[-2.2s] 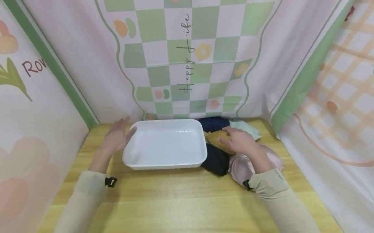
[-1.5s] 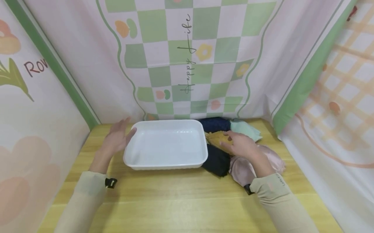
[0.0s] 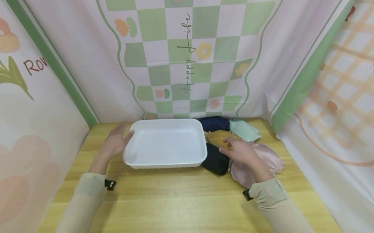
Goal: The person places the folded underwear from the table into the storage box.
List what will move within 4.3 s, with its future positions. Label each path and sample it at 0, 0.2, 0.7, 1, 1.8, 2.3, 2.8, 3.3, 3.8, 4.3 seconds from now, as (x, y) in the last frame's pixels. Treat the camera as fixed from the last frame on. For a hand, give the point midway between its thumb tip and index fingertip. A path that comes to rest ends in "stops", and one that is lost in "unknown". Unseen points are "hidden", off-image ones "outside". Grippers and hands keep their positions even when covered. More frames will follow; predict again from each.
right hand: (229, 145) (229, 145) (229, 147) (229, 148) (228, 149) (227, 150) (226, 150) (226, 151) stops

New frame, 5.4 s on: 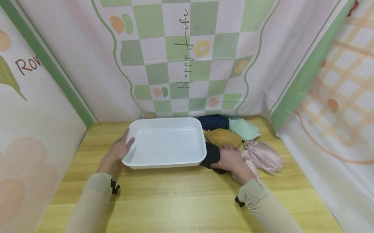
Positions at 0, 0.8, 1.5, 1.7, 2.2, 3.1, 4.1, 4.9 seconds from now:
black folded underwear: (213, 157) (217, 148) (218, 143) (219, 142) (216, 139) (206, 137) (196, 138) (188, 140)
right hand: (224, 159) (228, 153) (231, 148) (232, 146) (231, 143) (220, 143) (212, 142) (204, 144)

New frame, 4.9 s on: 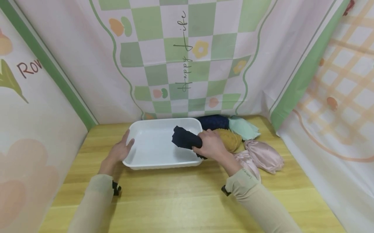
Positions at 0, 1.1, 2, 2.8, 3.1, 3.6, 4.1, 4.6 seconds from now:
black folded underwear: (188, 140) (179, 148) (180, 152) stops
right hand: (204, 144) (194, 149) (193, 151) (192, 142) (193, 140) (196, 140) (200, 140) (204, 141)

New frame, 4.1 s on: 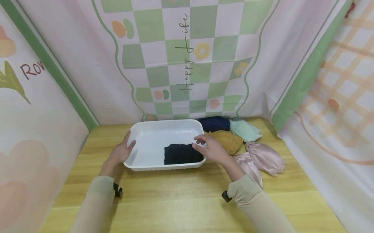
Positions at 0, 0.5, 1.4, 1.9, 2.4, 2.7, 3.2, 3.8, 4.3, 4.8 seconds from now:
right hand: (201, 142) (205, 143) (212, 144) (217, 145) (223, 146) (224, 146) (230, 147) (236, 149) (244, 152) (253, 156)

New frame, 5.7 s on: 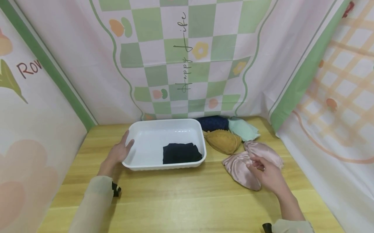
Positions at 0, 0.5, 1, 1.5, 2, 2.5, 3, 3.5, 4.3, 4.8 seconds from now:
pink satin folded bra: (243, 170) (243, 170) (243, 170) (242, 168) (242, 168) (243, 167) (243, 164) (243, 159) (237, 152) (231, 149)
right hand: (257, 161) (257, 164) (255, 171) (255, 171) (256, 172) (256, 173) (254, 173) (254, 167) (249, 161) (244, 160)

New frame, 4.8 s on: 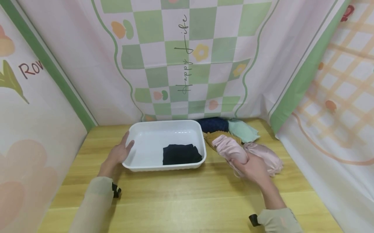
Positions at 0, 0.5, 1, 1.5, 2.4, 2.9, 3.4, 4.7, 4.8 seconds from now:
pink satin folded bra: (231, 150) (225, 146) (219, 144) (211, 142) (202, 139) (196, 139) (188, 140) (180, 152) (180, 151)
right hand: (244, 161) (238, 155) (231, 153) (224, 150) (215, 147) (210, 146) (204, 147) (194, 151) (194, 149)

